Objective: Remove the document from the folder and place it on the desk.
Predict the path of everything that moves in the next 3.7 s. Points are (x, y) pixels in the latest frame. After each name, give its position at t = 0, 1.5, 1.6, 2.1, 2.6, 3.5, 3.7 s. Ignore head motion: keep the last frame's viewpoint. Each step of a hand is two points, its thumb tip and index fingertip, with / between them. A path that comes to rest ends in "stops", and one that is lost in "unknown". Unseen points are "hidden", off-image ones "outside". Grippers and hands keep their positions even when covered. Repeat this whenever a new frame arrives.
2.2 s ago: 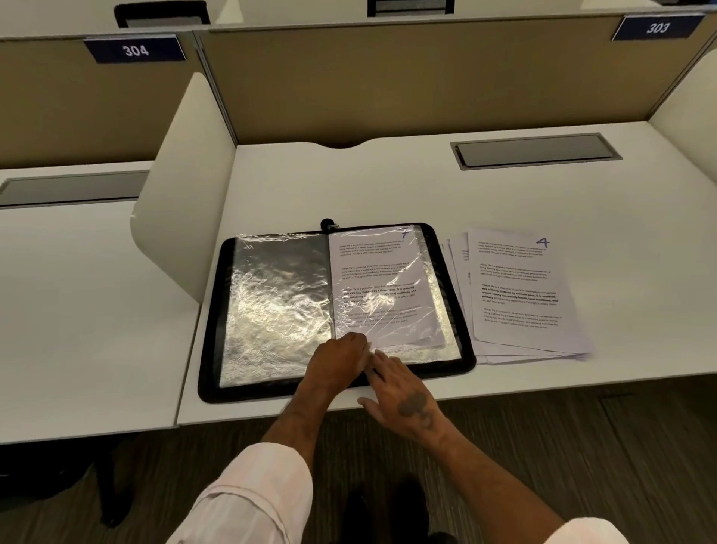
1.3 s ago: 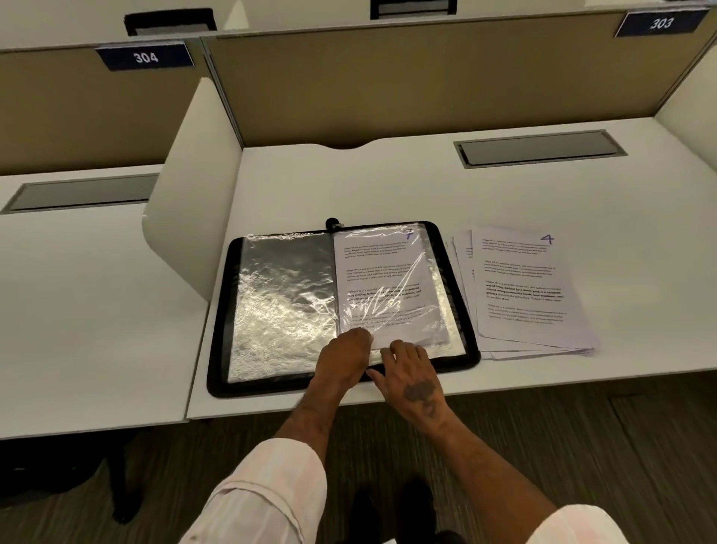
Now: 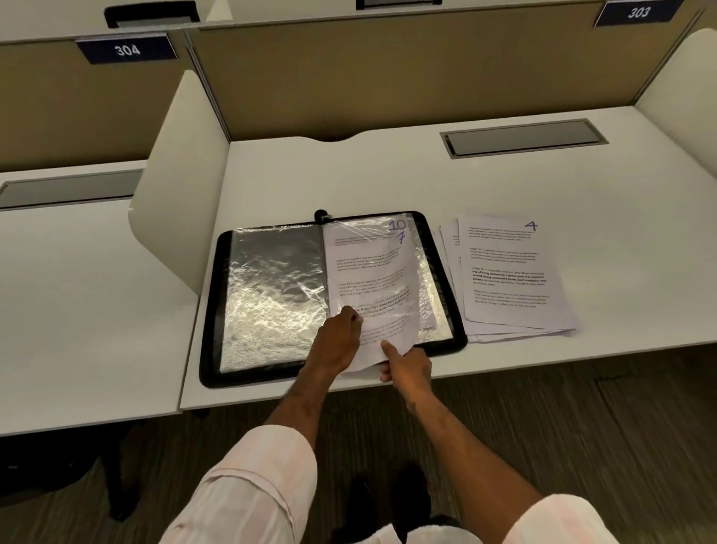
printed sheet numbered 7: (375, 297) (495, 219) (497, 241) (499, 274) (505, 284) stops
left hand: (359, 316)/(355, 322) (231, 353)/(235, 359) (228, 356)/(237, 364) (233, 349)/(236, 362) (367, 340)/(361, 312) (359, 325)/(358, 326) (359, 334)/(361, 320)
right hand: (387, 342)/(388, 350) (533, 256)/(532, 258) (531, 274)/(530, 276) (524, 311)/(526, 326) (380, 350)/(390, 326) (363, 371)/(371, 332) (358, 365)/(376, 334)

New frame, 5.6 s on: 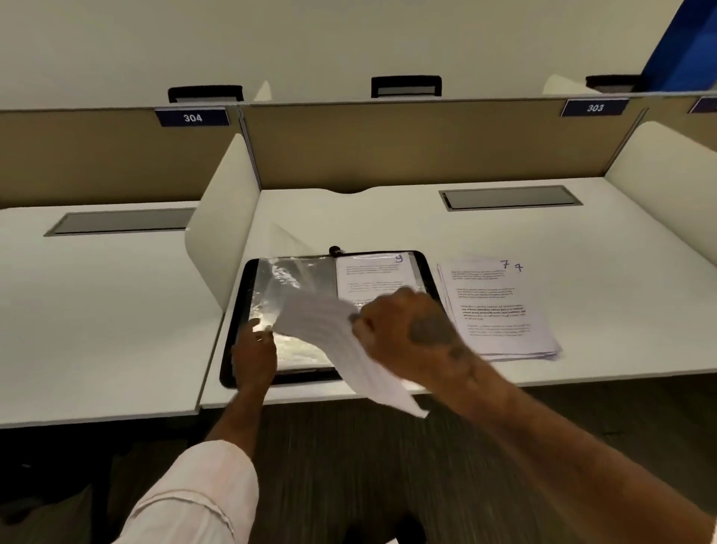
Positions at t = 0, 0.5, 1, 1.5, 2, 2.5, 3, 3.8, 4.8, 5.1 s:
printed sheet numbered 10: (342, 348) (449, 255) (487, 297) stops
printed sheet numbered 9: (375, 280) (375, 280) (375, 280) (375, 280) (375, 280) (375, 280) (375, 280) (383, 307) (322, 327) (356, 332)
left hand: (267, 334)/(264, 323) (256, 347)/(263, 350) (253, 355)/(259, 367) (320, 335)/(314, 320) (377, 357)/(371, 349) (362, 335)/(362, 341) (365, 336)/(364, 338) (364, 338)/(362, 342) (306, 315)/(299, 307) (274, 327)/(262, 302)
right hand: (358, 324)/(382, 341) (507, 264)/(507, 270) (515, 321)/(518, 328) (409, 332)/(415, 328) (383, 360)/(395, 332) (370, 378)/(376, 354) (362, 373)/(377, 340) (396, 359)/(398, 374) (340, 374)/(351, 372) (378, 294)/(385, 302)

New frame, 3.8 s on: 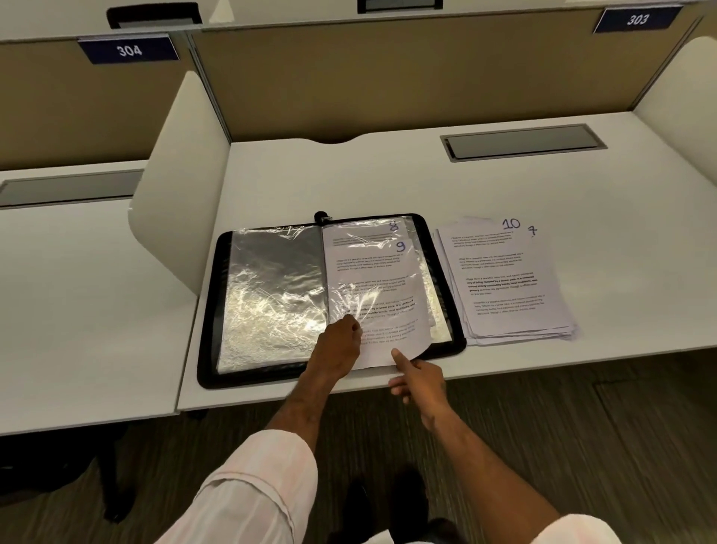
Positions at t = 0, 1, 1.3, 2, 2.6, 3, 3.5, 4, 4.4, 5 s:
printed sheet numbered 9: (378, 303) (299, 354) (344, 354) (496, 249) (506, 273) stops
printed sheet numbered 8: (370, 229) (370, 229) (370, 229) (370, 229) (370, 229) (370, 229) (370, 229) (370, 229) (378, 303) (372, 301)
left hand: (358, 327)/(356, 331) (287, 311)/(277, 301) (250, 325)/(233, 296) (237, 350)/(237, 345) (250, 339)/(237, 337) (373, 341)/(362, 315) (368, 326)/(362, 330) (367, 326)/(364, 317) (361, 329)/(358, 325) (358, 322)/(353, 330)
right hand: (394, 353)/(396, 367) (327, 399)/(341, 393) (371, 303)/(380, 308) (546, 286)/(542, 290) (525, 309)/(546, 324) (383, 353)/(391, 321) (395, 336)/(398, 313) (355, 361)/(372, 325) (379, 374)/(388, 378) (387, 341)/(385, 349)

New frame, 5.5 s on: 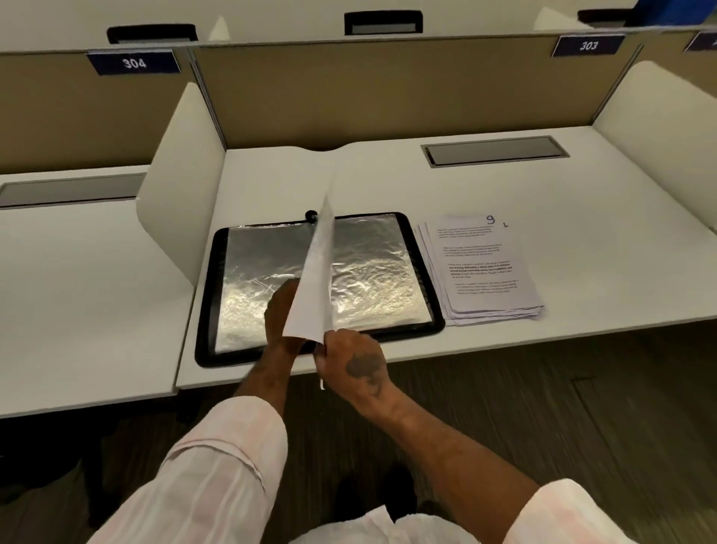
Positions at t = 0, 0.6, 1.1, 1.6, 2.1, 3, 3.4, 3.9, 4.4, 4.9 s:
printed sheet numbered 8: (314, 286) (368, 262) (460, 249) (471, 267) stops
left hand: (315, 306)/(304, 301) (225, 332)/(227, 308) (235, 327)/(226, 332) (239, 335)/(230, 336) (358, 329)/(351, 306) (348, 303)/(343, 311) (284, 307)/(246, 307) (255, 314)/(233, 314) (363, 287)/(353, 252) (379, 293)/(366, 272)
right hand: (314, 343)/(327, 346) (415, 207)/(418, 231) (506, 265)/(503, 273) (493, 301)/(500, 310) (371, 326)/(377, 307) (383, 332)/(383, 314) (430, 287)/(435, 291) (428, 282)/(427, 290) (420, 304)/(432, 289) (412, 276)/(421, 274)

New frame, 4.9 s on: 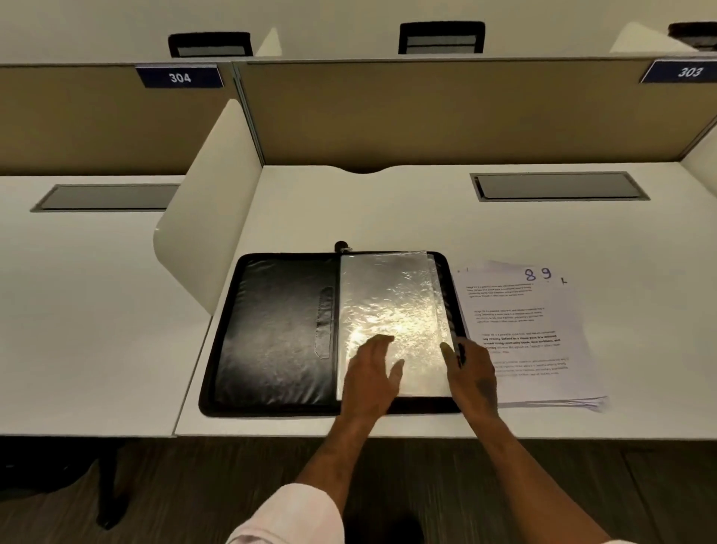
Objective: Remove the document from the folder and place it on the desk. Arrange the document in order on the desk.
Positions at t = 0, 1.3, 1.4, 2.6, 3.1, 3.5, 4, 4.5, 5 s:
printed sheet numbered 8: (518, 331) (518, 331) (518, 331) (541, 330) (557, 310) (583, 298) (603, 302) (581, 318) (616, 302)
stack of printed sheets: (528, 333) (528, 333) (528, 333) (547, 334) (560, 317) (584, 307) (603, 312) (576, 327) (610, 314)
printed sheet numbered 3: hidden hidden hidden hidden hidden (500, 314) (507, 256) stops
printed sheet numbered 2: hidden hidden hidden hidden hidden hidden hidden (561, 320) (546, 319)
left hand: (405, 361)/(392, 332) (419, 336)/(387, 306) (436, 339)/(399, 313) (518, 313)/(487, 305) (513, 317)/(500, 298) (485, 289)/(485, 300) (547, 279)/(528, 278) (542, 307)/(535, 325) (537, 299)/(530, 298)
right hand: (445, 343)/(457, 338) (542, 341)/(568, 331) (559, 341)/(585, 331) (572, 321)/(579, 314) (590, 302)/(583, 299) (620, 291)/(613, 284) (644, 294)/(631, 289) (615, 305)/(604, 299) (660, 296)/(643, 290)

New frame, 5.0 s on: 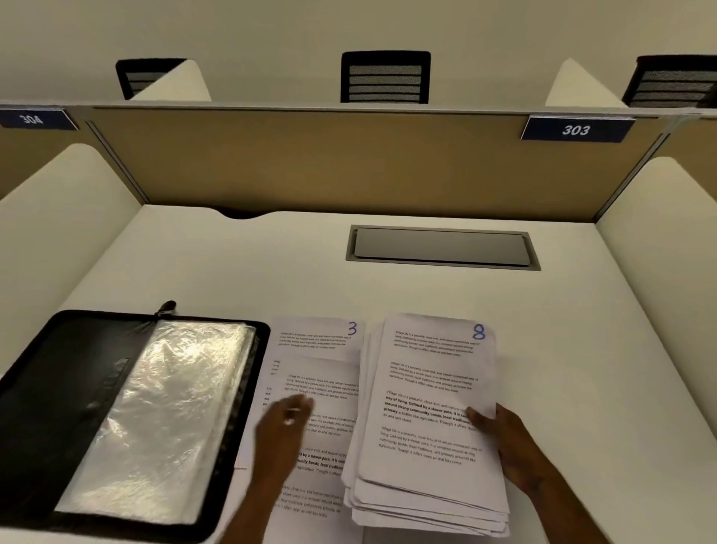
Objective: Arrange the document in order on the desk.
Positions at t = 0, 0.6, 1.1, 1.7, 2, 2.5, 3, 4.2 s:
printed sheet numbered 8: (435, 409) (462, 421) (507, 420) stops
stack of printed sheets: (431, 421) (459, 432) (505, 434) (499, 415) stops
printed sheet numbered 1: hidden (354, 451) (364, 452) (375, 454) (362, 457) (161, 446) (82, 352) (115, 232)
left hand: (311, 408)/(309, 403) (336, 430)/(315, 449) (331, 437)/(303, 421) (326, 442)/(320, 433) (321, 450)/(323, 434) (156, 436)/(163, 420) (90, 353)/(83, 347) (130, 252)/(116, 247)
right hand: (467, 414)/(464, 399) (495, 425)/(498, 410) (542, 419)/(564, 410) (389, 496)/(402, 454) (388, 479)/(404, 444) (272, 423)/(275, 420) (191, 339)/(190, 344) (176, 244)/(177, 252)

